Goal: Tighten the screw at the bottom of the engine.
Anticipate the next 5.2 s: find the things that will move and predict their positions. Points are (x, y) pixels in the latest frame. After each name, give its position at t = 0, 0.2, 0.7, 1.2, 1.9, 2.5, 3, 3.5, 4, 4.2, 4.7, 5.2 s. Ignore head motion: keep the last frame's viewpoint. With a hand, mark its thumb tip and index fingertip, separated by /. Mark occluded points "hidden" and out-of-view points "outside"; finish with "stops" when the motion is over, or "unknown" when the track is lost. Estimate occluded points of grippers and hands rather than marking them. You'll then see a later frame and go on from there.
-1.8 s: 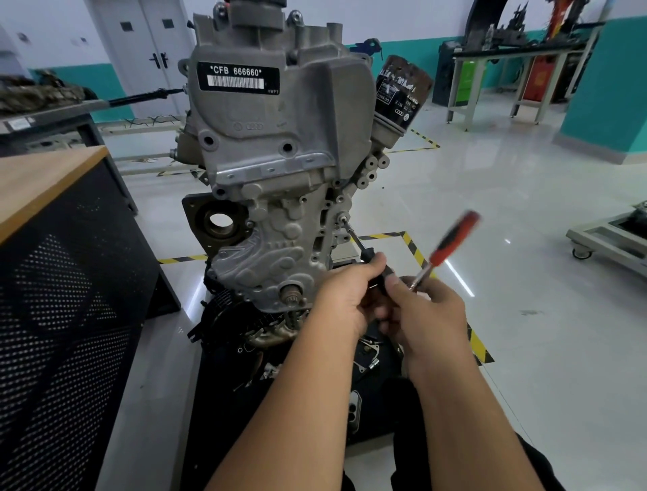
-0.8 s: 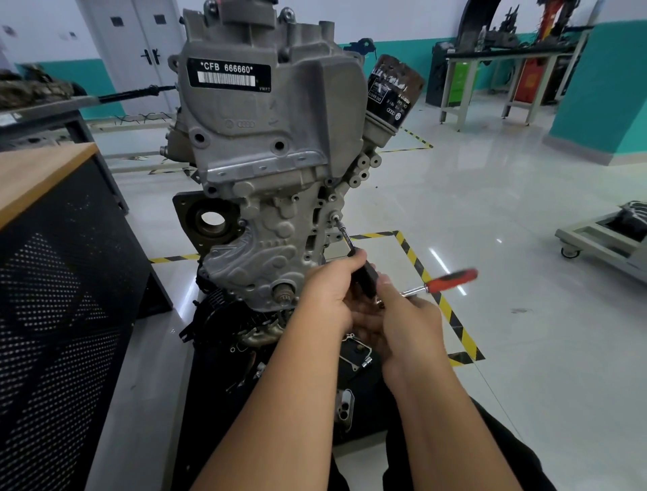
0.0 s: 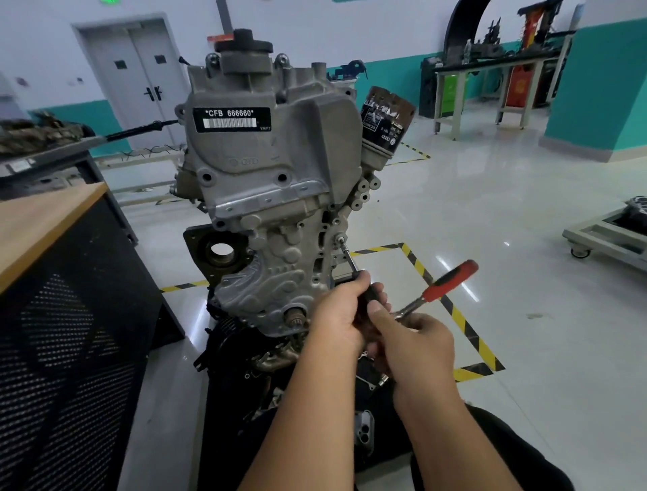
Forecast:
red-handled ratchet wrench: (435, 292) (429, 320) (421, 286) (427, 280) (429, 276) (443, 291) (399, 272) (420, 279) (426, 322) (397, 267) (443, 324) (385, 271)
right hand: (375, 302)/(381, 319) (396, 297)/(383, 310) (367, 307)/(380, 324) (371, 297)/(375, 326) (367, 300)/(381, 320) (382, 295)/(387, 316) (366, 300)/(387, 316) (369, 296)/(379, 323) (379, 298)/(369, 317) (367, 296)/(385, 317) (388, 292)/(382, 312) (371, 302)/(388, 309)

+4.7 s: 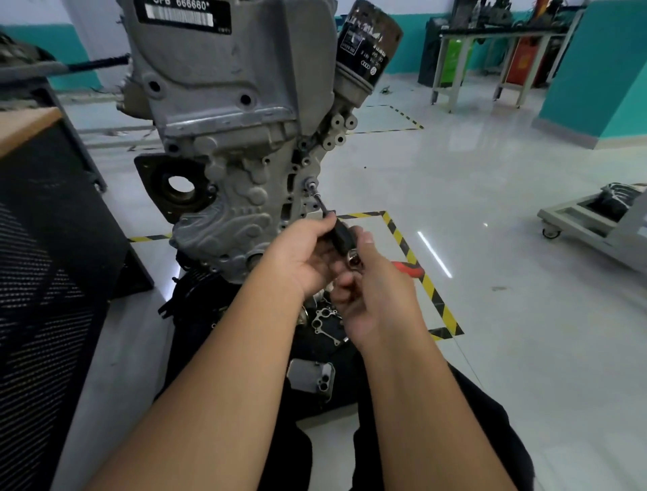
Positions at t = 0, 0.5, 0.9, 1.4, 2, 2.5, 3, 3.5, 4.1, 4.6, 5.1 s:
red-handled ratchet wrench: (402, 269) (350, 212) (399, 247) (400, 237) (437, 241) (443, 239) (442, 217) (436, 215) (441, 205) (417, 204) (409, 205)
black-handled socket driver: (337, 228) (332, 227) (330, 231) (338, 225) (365, 239) (371, 238) (371, 218) (369, 218) (355, 198) (336, 208) (335, 210)
small silver screw: (311, 187) (311, 184) (312, 188) (313, 187) (317, 186) (316, 185) hidden hidden hidden (309, 168) (312, 167)
left hand: (339, 218)/(347, 225) (340, 221)/(346, 230) (312, 186)/(320, 193) (319, 188)/(321, 191) (318, 186)/(324, 189) (320, 185)/(325, 190) (315, 174)/(321, 179) (314, 170)/(322, 176) (307, 164)/(314, 173) (313, 164)/(319, 170) (313, 161)/(316, 169)
right hand: (351, 234)/(342, 254) (333, 243)/(349, 251) (333, 239)/(335, 251) (344, 231)/(350, 242) (377, 238)/(390, 251) (390, 233)/(401, 249) (395, 217)/(401, 237) (395, 216)/(400, 234) (373, 216)/(374, 224) (344, 215)/(354, 215) (328, 213)/(347, 215)

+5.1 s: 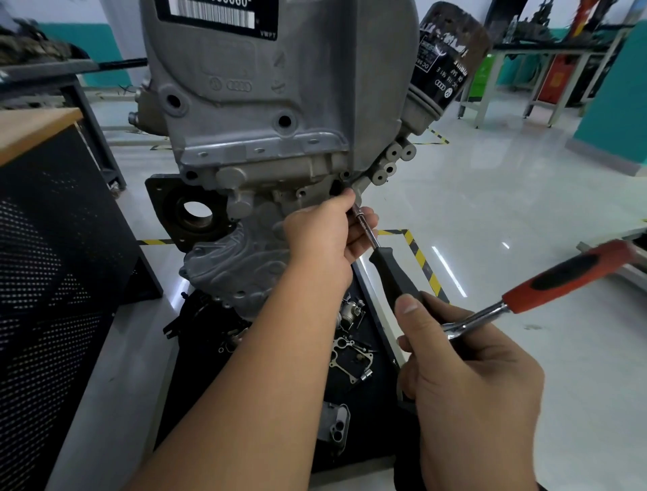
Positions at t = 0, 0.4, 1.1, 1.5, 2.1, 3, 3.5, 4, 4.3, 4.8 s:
red-handled ratchet wrench: (521, 299) (495, 320) (476, 349) (482, 345) (541, 287) (372, 305) (477, 247) (519, 313) (502, 268) (487, 334)
black-handled socket driver: (387, 267) (380, 268) (376, 276) (383, 278) (406, 264) (411, 262) (392, 265) (392, 268) stops
left hand: (356, 195)/(358, 206) (354, 193)/(367, 210) (391, 248)/(402, 258) (397, 257)/(400, 253) (409, 260)/(416, 258) (413, 237)/(442, 263) (397, 232)/(407, 249) (401, 239)/(409, 251) (402, 237)/(413, 245) (407, 244)/(403, 234)
right hand: (394, 292)/(414, 290) (399, 295)/(399, 321) (420, 311)/(400, 327) (418, 311)/(404, 315) (462, 297)/(452, 313) (414, 312)/(447, 286) (413, 300)/(410, 332) (470, 284)/(457, 299) (460, 282)/(461, 290) (460, 287)/(432, 312)

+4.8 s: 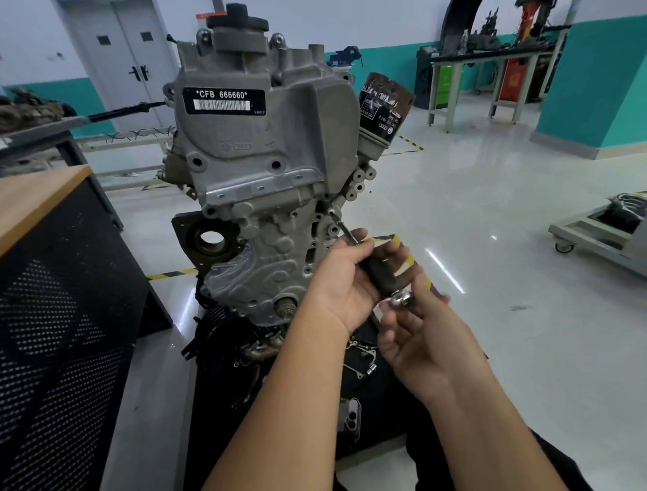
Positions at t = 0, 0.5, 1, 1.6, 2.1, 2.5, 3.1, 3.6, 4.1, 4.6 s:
red-handled ratchet wrench: (433, 294) (442, 250) (372, 253) (442, 295) (432, 264) (445, 248) (412, 294) (409, 259) (397, 274) (382, 220)
black-handled socket driver: (369, 259) (364, 259) (365, 266) (374, 260) (368, 264) (371, 261) (374, 259) (374, 258) (363, 247) (356, 241)
left hand: (375, 241)/(371, 234) (367, 235)/(364, 237) (371, 234)/(371, 239) (387, 250)/(392, 251) (379, 252)/(382, 253) (373, 246)/(378, 252) (372, 245)/(381, 247) (389, 249)/(388, 249) (366, 232)/(373, 241) (358, 226)/(374, 234)
right hand: (411, 264)/(396, 286) (406, 261)/(437, 249) (379, 272)/(393, 265) (412, 267)/(405, 282) (378, 287)/(393, 296) (392, 280)/(403, 294) (415, 267)/(401, 279) (391, 270)/(412, 281) (383, 251)/(380, 258) (372, 234)/(368, 245)

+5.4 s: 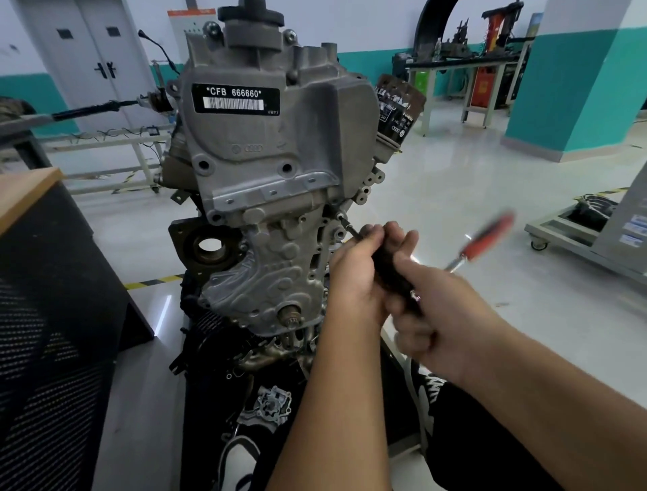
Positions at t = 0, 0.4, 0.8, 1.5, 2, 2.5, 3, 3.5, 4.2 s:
red-handled ratchet wrench: (472, 250) (397, 306) (488, 267) (477, 266) (394, 284) (397, 274) (385, 302) (457, 263) (470, 287)
black-handled socket driver: (376, 253) (386, 244) (384, 251) (371, 246) (385, 253) (375, 249) (382, 247) (387, 260) (384, 270)
left hand: (389, 231)/(389, 234) (378, 235)/(390, 231) (383, 229)/(391, 241) (374, 229)/(394, 238) (390, 234)/(397, 234) (395, 238)/(398, 236) (365, 227)/(377, 231) (371, 230)/(377, 238) (349, 212)/(357, 219)
right hand: (401, 247)/(392, 261) (419, 238)/(416, 266) (390, 247)/(400, 254) (385, 246)/(394, 248) (395, 274)/(407, 281) (388, 279)/(407, 260) (401, 278)/(428, 265) (391, 281)/(423, 285) (402, 280)/(395, 290)

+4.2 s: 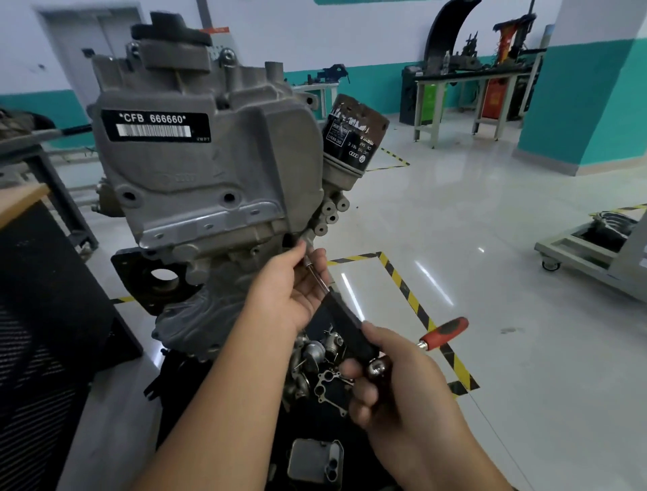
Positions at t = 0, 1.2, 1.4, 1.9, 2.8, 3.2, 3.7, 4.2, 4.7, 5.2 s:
red-handled ratchet wrench: (429, 341) (424, 338) (431, 319) (438, 300) (432, 319) (415, 332) (399, 339) (398, 335) (382, 335) (386, 327)
black-handled socket driver: (340, 312) (339, 303) (336, 301) (340, 293) (340, 298) (339, 302) (332, 307) (331, 309) (329, 309) (335, 308)
left hand: (310, 243)/(319, 250) (329, 272)/(339, 278) (337, 263)/(337, 278) (333, 268)/(357, 283) (346, 269)/(346, 285) (335, 278)/(352, 284) (334, 281)/(348, 289) (334, 277)/(341, 298) (303, 257)/(320, 263) (308, 254)/(318, 255)
right hand: (349, 330)/(345, 340) (353, 318)/(350, 329) (359, 335)/(362, 324) (383, 339)/(370, 316) (384, 312)/(386, 326) (369, 322)/(364, 326) (350, 328)/(356, 351) (325, 342)/(351, 327) (331, 332)/(344, 328) (356, 319)/(351, 354)

